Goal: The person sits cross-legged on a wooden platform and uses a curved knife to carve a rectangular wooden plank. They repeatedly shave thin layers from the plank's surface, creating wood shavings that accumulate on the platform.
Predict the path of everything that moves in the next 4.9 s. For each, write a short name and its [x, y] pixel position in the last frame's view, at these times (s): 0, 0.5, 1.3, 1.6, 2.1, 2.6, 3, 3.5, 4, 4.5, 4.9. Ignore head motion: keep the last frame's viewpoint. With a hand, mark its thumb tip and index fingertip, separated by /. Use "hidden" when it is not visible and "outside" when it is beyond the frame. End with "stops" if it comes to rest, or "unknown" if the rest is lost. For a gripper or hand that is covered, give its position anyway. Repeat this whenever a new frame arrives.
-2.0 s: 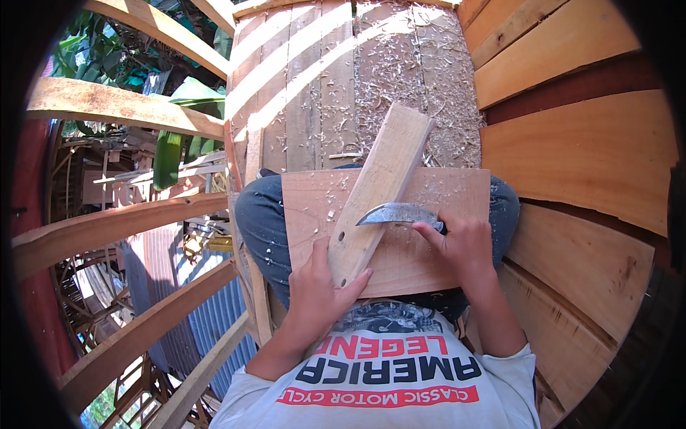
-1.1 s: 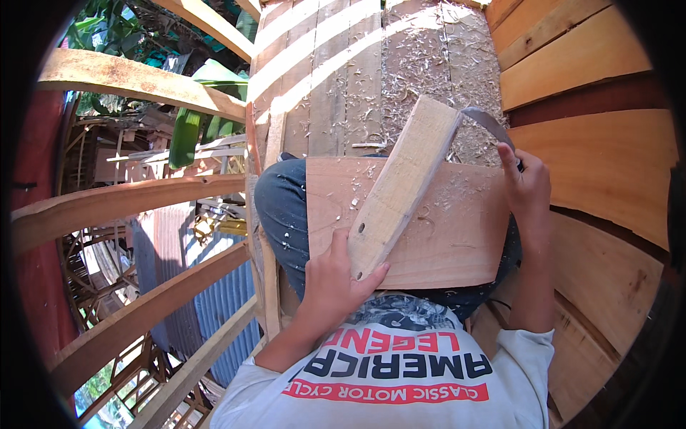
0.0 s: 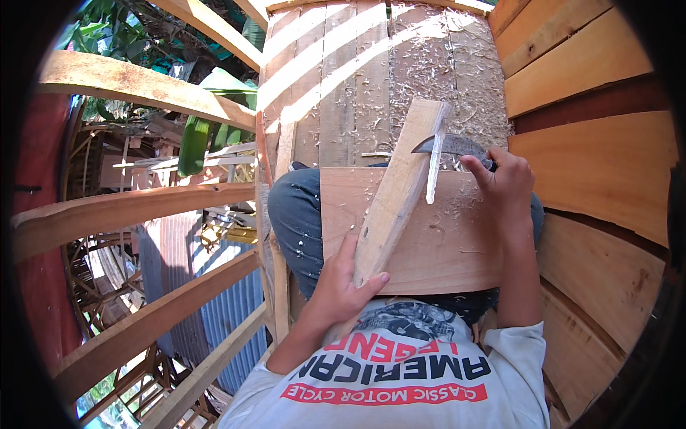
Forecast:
narrow wooden plank: [390, 210] [380, 208] [382, 216] [382, 219] [386, 219] [392, 216] [377, 210] [384, 206] [399, 206] [406, 215] [405, 217]
curved knife: [467, 149] [459, 130] [426, 218] [432, 211] [449, 190] [533, 144] [497, 178] [470, 207] [447, 216] [436, 188] [475, 129]
left hand: [385, 277]/[367, 235] [380, 271]/[365, 232] [372, 281]/[362, 229] [372, 285]/[365, 233] [373, 287]/[367, 235] [370, 288]/[365, 235] [363, 282]/[365, 240] [360, 278]/[381, 257] [377, 255]/[403, 248] [386, 266]/[404, 258] [389, 270]/[404, 261]
right hand: [455, 162]/[492, 176] [449, 141]/[487, 159] [450, 264]/[439, 251] [462, 232]/[457, 217] [465, 230]/[461, 214] [496, 188]/[495, 168] [491, 207]/[484, 194] [460, 223]/[456, 236] [443, 228]/[448, 232] [429, 200]/[463, 199] [475, 134]/[498, 153]

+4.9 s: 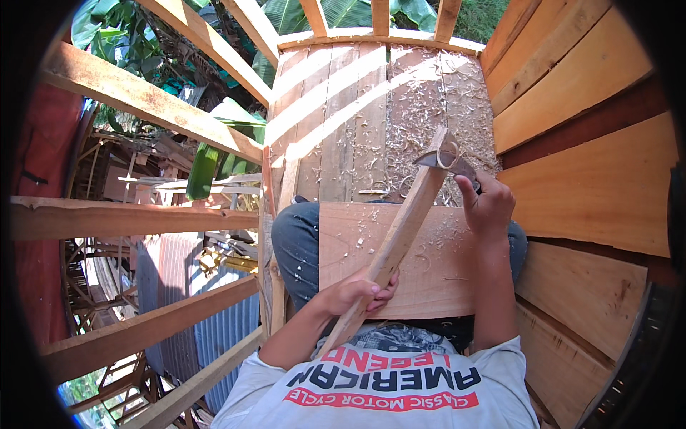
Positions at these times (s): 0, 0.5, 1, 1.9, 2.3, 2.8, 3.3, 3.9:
narrow wooden plank: [393, 247] [396, 251] [394, 249] [392, 256] [402, 263] [408, 256] [446, 224] [450, 226]
curved knife: [459, 167] [418, 234] [453, 166] [422, 232] [501, 135] [469, 215] [522, 186] [472, 204]
left hand: [377, 292]/[392, 287] [374, 294]/[391, 290] [375, 287]/[394, 284] [376, 290]/[392, 288] [375, 301]/[393, 297] [381, 283]/[414, 298] [420, 293]/[433, 275] [433, 288]/[444, 265]
right hand: [457, 172]/[480, 188] [416, 241]/[446, 242] [448, 173]/[473, 190] [415, 244]/[450, 244] [493, 148]/[502, 177] [450, 227]/[447, 238] [508, 196]/[487, 213] [459, 216]/[495, 209]

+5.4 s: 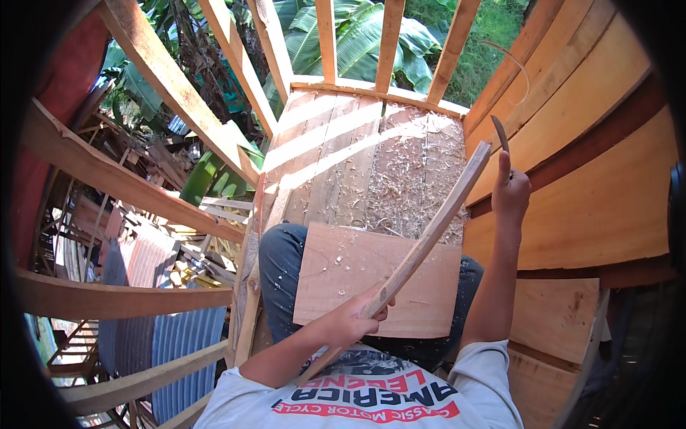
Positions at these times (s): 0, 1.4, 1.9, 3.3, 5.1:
narrow wooden plank: [412, 263] [422, 284] [382, 254] [387, 233] [372, 230]
curved knife: [504, 145] [521, 121] [412, 238] [398, 241] [384, 239]
left hand: [376, 327]/[393, 305] [373, 335]/[391, 311] [361, 316]/[373, 289] [355, 314]/[371, 287] [342, 320]/[365, 292]
right hand: [495, 155]/[501, 190] [513, 131]/[514, 170] [424, 230]/[432, 244] [412, 228]/[417, 241] [405, 216]/[410, 236]

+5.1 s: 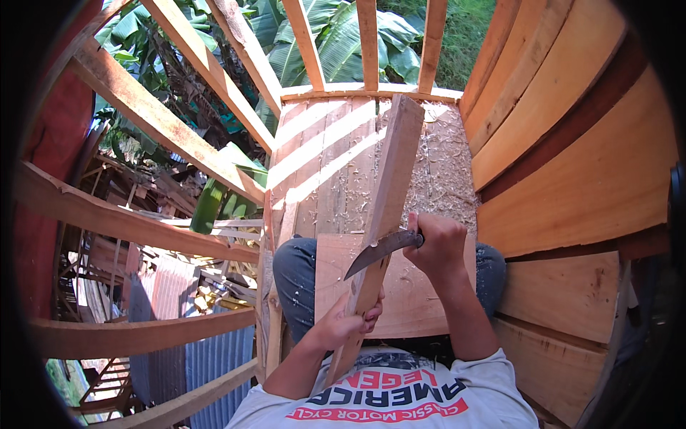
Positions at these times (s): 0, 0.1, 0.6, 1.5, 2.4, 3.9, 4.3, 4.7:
narrow wooden plank: [381, 234] [380, 232] [428, 288] [417, 274] [368, 200] [375, 314] [380, 314] [381, 314]
curved knife: [394, 241] [393, 239] [495, 132] [489, 142] [473, 205] [405, 300] [449, 243] [412, 280]
left hand: [362, 328]/[382, 297] [361, 327]/[381, 297] [383, 348]/[404, 323] [376, 356]/[402, 330] [365, 258]/[371, 233] [356, 353]/[369, 338] [356, 360]/[368, 344] [354, 363]/[367, 347]
right hand: [412, 215]/[421, 234] [411, 213]/[419, 231] [486, 147]/[484, 165] [482, 164]/[482, 178] [467, 226]/[469, 235] [402, 309]/[429, 305] [444, 257]/[463, 270] [409, 294]/[434, 298]

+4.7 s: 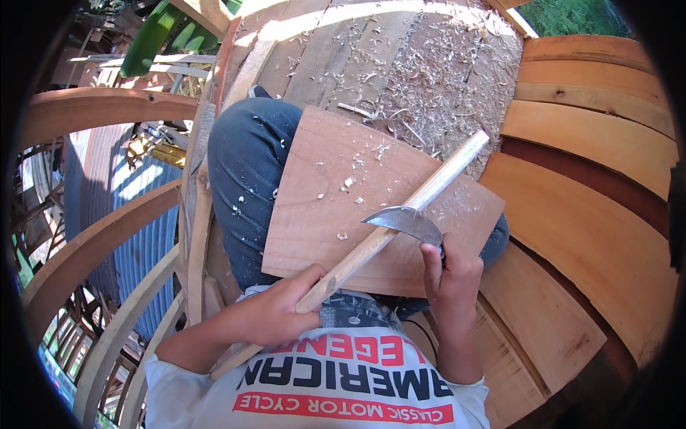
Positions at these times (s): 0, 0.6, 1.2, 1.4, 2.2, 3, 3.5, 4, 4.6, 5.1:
narrow wooden plank: [361, 254] [365, 252] [365, 252] [364, 252] [363, 251] [358, 230] [363, 258] [371, 257] [365, 249] [398, 233]
curved knife: [420, 226] [428, 220] [436, 212] [454, 196] [477, 168] [444, 226] [410, 250] [437, 232] [530, 222] [416, 265]
left hand: [313, 321]/[331, 295] [314, 322]/[330, 294] [315, 321]/[332, 293] [315, 321]/[333, 293] [315, 320]/[334, 291] [302, 317]/[322, 293] [312, 333]/[331, 305] [312, 342]/[331, 312] [304, 341]/[325, 311] [309, 343]/[340, 313]
right hand: [413, 247]/[439, 262] [425, 237]/[452, 250] [434, 226]/[461, 239] [448, 212]/[472, 227] [473, 181]/[494, 203] [439, 238]/[449, 254] [404, 265]/[432, 270] [430, 246]/[457, 255] [522, 224]/[509, 238] [407, 282]/[440, 281]

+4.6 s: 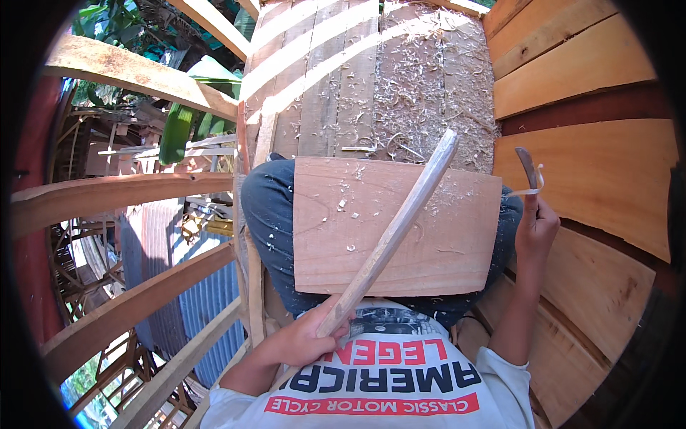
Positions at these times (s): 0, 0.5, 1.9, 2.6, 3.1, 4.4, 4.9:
narrow wooden plank: [378, 257] [399, 235] [400, 232] [383, 237] [400, 249] [385, 262] [397, 262]
curved knife: [532, 184] [413, 256] [417, 250] [514, 199] [478, 192] [441, 243] [495, 189]
left hand: [336, 344]/[354, 317] [337, 342]/[365, 315] [331, 351]/[361, 321] [325, 352]/[355, 325] [335, 354]/[364, 329] [345, 339]/[353, 298] [351, 344]/[356, 304]
right hand: [520, 189]/[520, 209] [406, 271]/[446, 267] [412, 264]/[459, 259] [508, 211]/[509, 225] [466, 211]/[485, 222] [438, 253]/[480, 255] [499, 194]/[523, 216]

